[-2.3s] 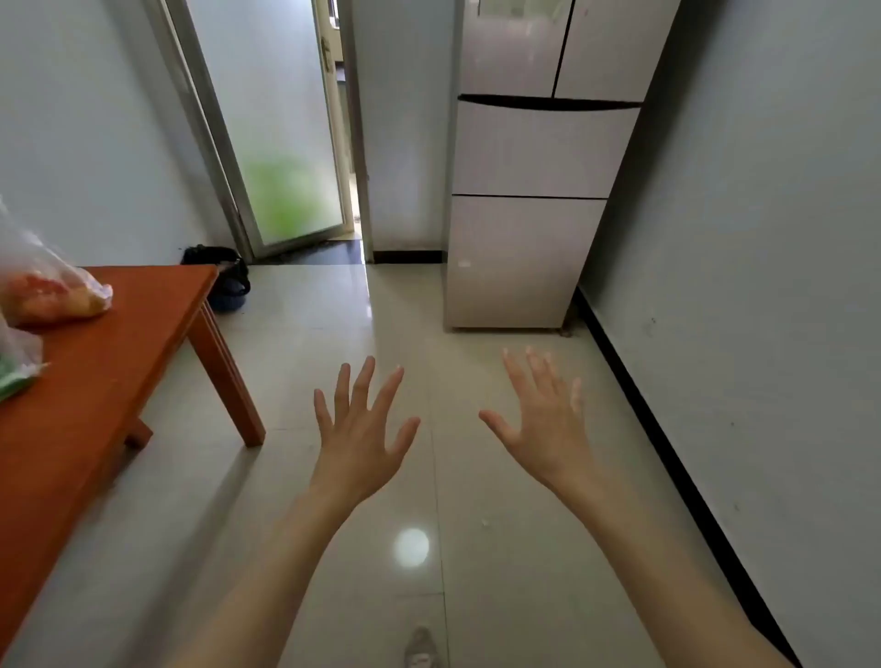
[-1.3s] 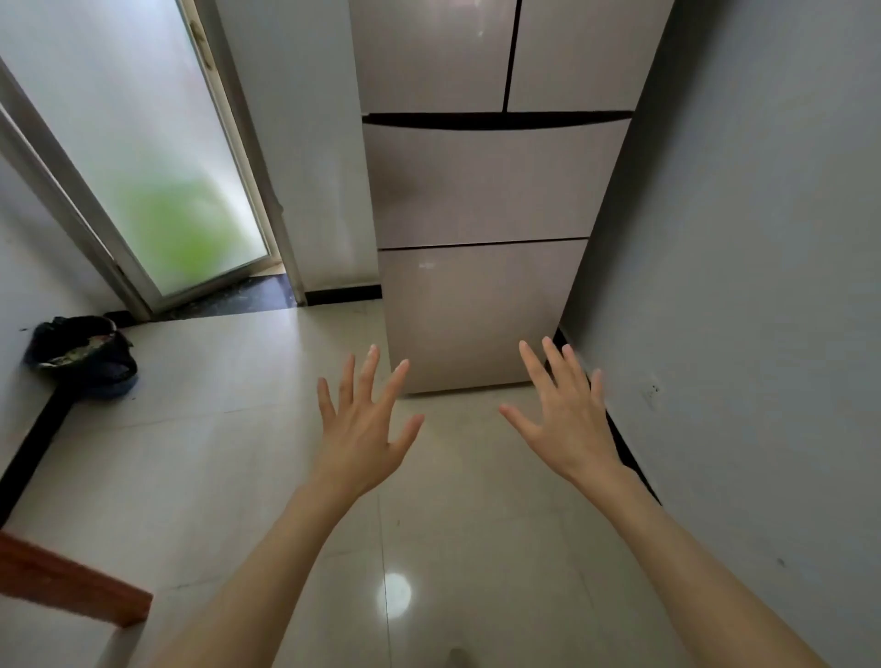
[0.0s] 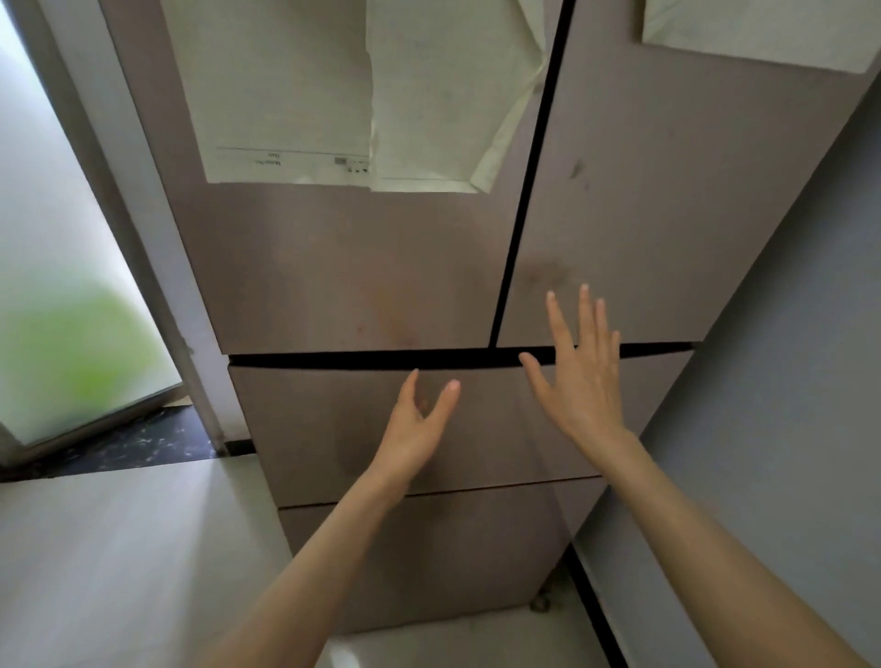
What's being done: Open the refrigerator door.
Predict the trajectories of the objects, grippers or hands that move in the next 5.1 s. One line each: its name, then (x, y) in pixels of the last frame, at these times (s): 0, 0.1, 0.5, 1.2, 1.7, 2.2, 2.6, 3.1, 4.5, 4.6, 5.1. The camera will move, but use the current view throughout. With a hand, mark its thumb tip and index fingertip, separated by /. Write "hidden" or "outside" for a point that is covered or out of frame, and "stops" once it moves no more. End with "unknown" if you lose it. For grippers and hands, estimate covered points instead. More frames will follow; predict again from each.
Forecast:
pinkish refrigerator door with two clear bins: (344, 179) (344, 179) (341, 175) (355, 178) (356, 189) (336, 196) (324, 196) (69, 179) outside stops
left hand: (455, 382)/(416, 366) (446, 350)/(428, 359) (432, 315)/(442, 329) (434, 328)/(445, 339) (418, 363)/(431, 379) (401, 436)/(361, 402) (422, 515)/(391, 427) (177, 591)/outside (171, 410)/(88, 282) (307, 370)/(269, 257) (545, 199)/(515, 156)
right hand: (524, 351)/(554, 290) (522, 332)/(550, 265) (512, 336)/(546, 263) (515, 333)/(545, 262) (509, 313)/(538, 259) (481, 349)/(508, 306) (460, 420)/(480, 352) (292, 501)/(255, 443) (339, 361)/(336, 269) (435, 326)/(446, 238) (550, 249)/(586, 165)

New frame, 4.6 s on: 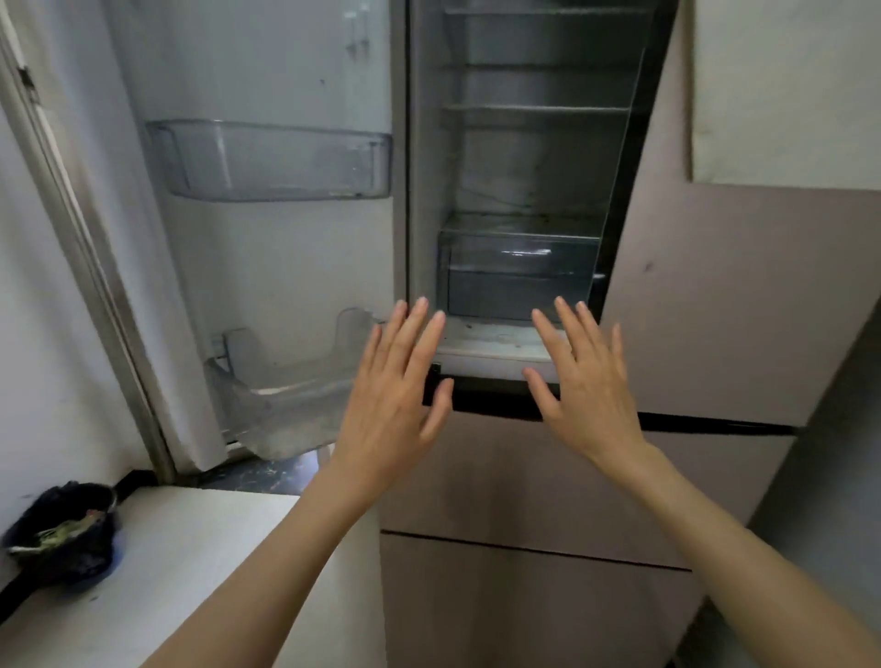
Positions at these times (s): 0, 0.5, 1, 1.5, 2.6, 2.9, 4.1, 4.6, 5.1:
pinkish refrigerator door with one clear bin: (750, 220) (750, 220) (769, 186) (778, 223) outside outside (869, 290) stops
clear plastic crisper drawer: (523, 277) (523, 277) (523, 277) (523, 277) (523, 277) (523, 277) (523, 277) (523, 277) (571, 291)
left hand: (445, 381)/(435, 313) (620, 286)/(598, 255) (629, 266)/(615, 255) (641, 311)/(656, 296) outside outside (568, 293)/(564, 256) (559, 261)/(557, 225) (566, 260)/(558, 239)
right hand: (527, 369)/(539, 310) (628, 325)/(658, 262) (600, 312)/(658, 258) (687, 368)/(766, 295) outside outside (647, 290)/(658, 249) (628, 269)/(641, 241) (641, 277)/(657, 257)

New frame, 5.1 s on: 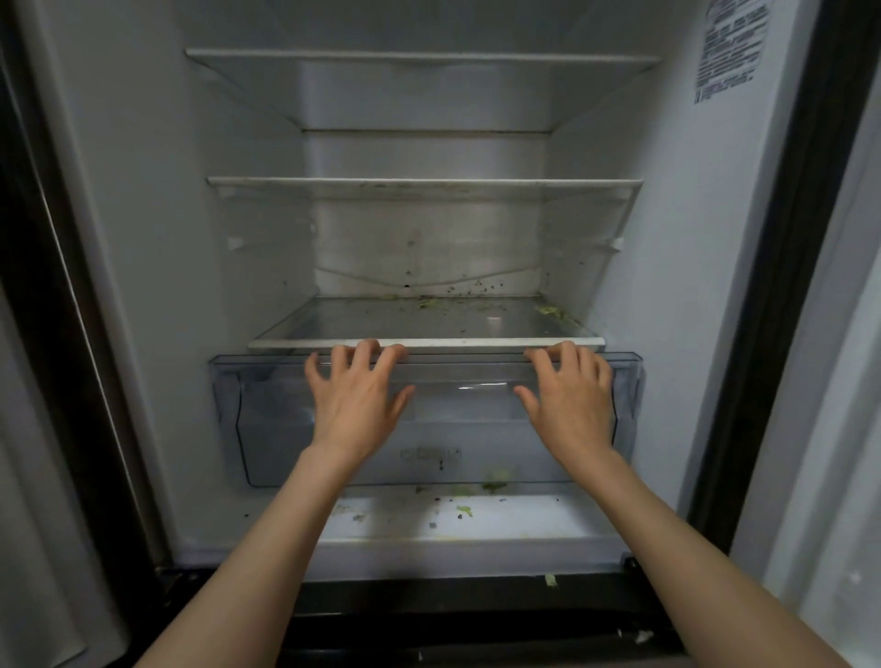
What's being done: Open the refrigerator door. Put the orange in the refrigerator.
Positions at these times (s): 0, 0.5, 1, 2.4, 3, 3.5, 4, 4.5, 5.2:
clear plastic crisper drawer: (429, 421) (425, 460) (438, 463) hidden hidden hidden hidden hidden hidden
left hand: (410, 384)/(399, 353) (400, 414)/(390, 387) (400, 447)/(385, 393) unknown
right hand: (521, 397)/(537, 369) (538, 412)/(556, 384) (549, 434)/(560, 393) unknown

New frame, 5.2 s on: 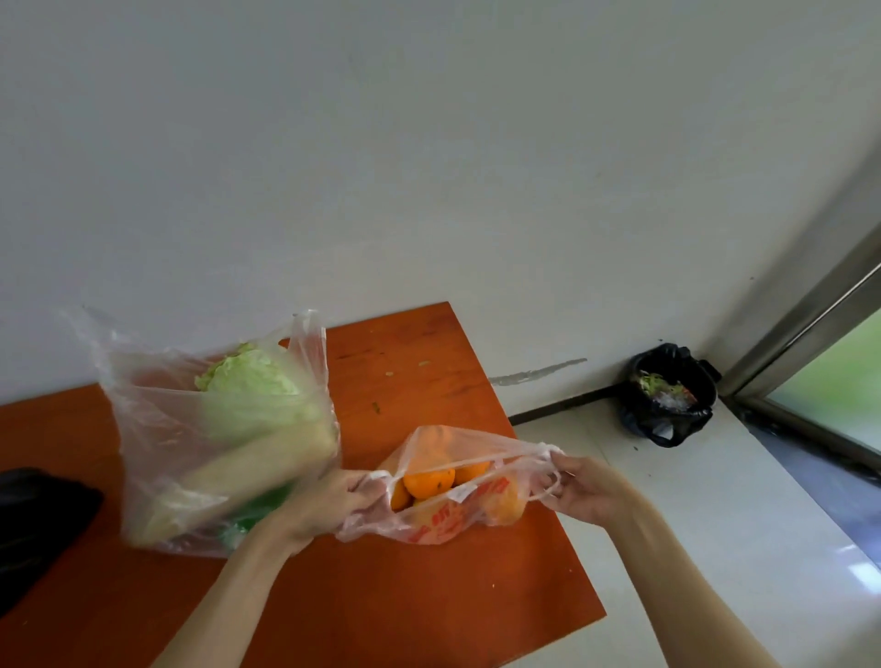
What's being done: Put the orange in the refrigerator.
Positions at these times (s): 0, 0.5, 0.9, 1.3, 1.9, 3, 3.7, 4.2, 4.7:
orange: (429, 478) (429, 478) (429, 478) (429, 478) (429, 478) (429, 478) (441, 476) (528, 555) outside
orange: (502, 501) (502, 501) (502, 501) (502, 501) (502, 501) (501, 519) (513, 508) (641, 653) hidden
left hand: (388, 480)/(382, 512) (364, 465)/(372, 455) (391, 471)/(392, 448) (405, 462)/(394, 465) (384, 426)/(376, 440) (428, 557)/(446, 543) (456, 486)/(407, 458) (538, 546)/(522, 490) outside
right hand: (544, 456)/(531, 457) (532, 471)/(521, 474) (556, 444)/(528, 445) (529, 464)/(523, 470) (539, 450)/(543, 460) (480, 547)/(494, 473) (487, 519)/(514, 480) (636, 630)/(637, 620) unknown

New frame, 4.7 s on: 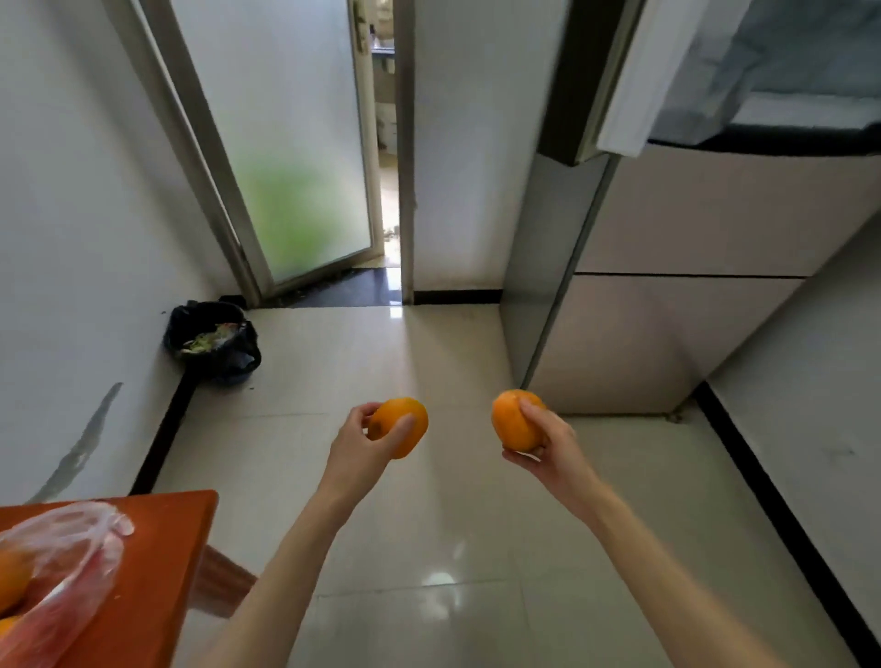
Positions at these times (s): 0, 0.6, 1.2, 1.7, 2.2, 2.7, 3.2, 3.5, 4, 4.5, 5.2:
orange: (399, 426) (707, 334) (811, 145) outside (756, 26) (746, 42) (699, 37) (670, 34) stops
orange: (519, 420) (869, 339) outside outside (861, 12) (810, 69) stops
left hand: (407, 416)/(381, 399) (764, 323)/(723, 309) (879, 117)/(843, 100) outside outside outside (871, 8)/outside (851, 86)/(830, 63) (769, 296)/(694, 279) (527, 418)/(476, 409) (176, 565)/(116, 572)
right hand: (519, 407)/(514, 404) (876, 320)/(858, 323) outside outside outside/(862, 4) outside/(870, 17) outside (874, 79)/(880, 37) (751, 276)/(722, 244) (524, 363)/(481, 332) (187, 474)/(134, 452)

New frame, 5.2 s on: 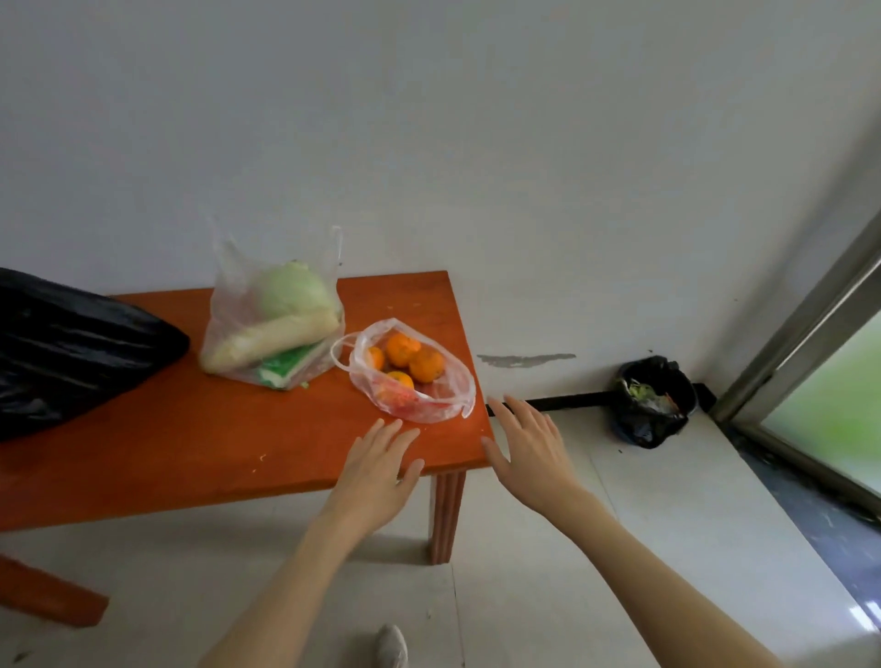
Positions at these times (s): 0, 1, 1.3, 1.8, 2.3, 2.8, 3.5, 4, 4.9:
orange: (398, 384) (397, 370) (397, 374) (394, 343) (418, 345) (653, 570) hidden hidden hidden
orange: (427, 364) (422, 361) (422, 361) (436, 338) (496, 369) outside hidden hidden hidden
left hand: (421, 451)/(417, 418) (408, 388)/(393, 367) (408, 393)/(391, 371) (412, 361)/(402, 350) (432, 359)/(431, 343) (680, 590)/(670, 533) unknown
right hand: (480, 430)/(488, 389) (420, 375)/(418, 339) (418, 370)/(420, 340) (432, 325)/(440, 337) (505, 352)/(498, 362) outside unknown

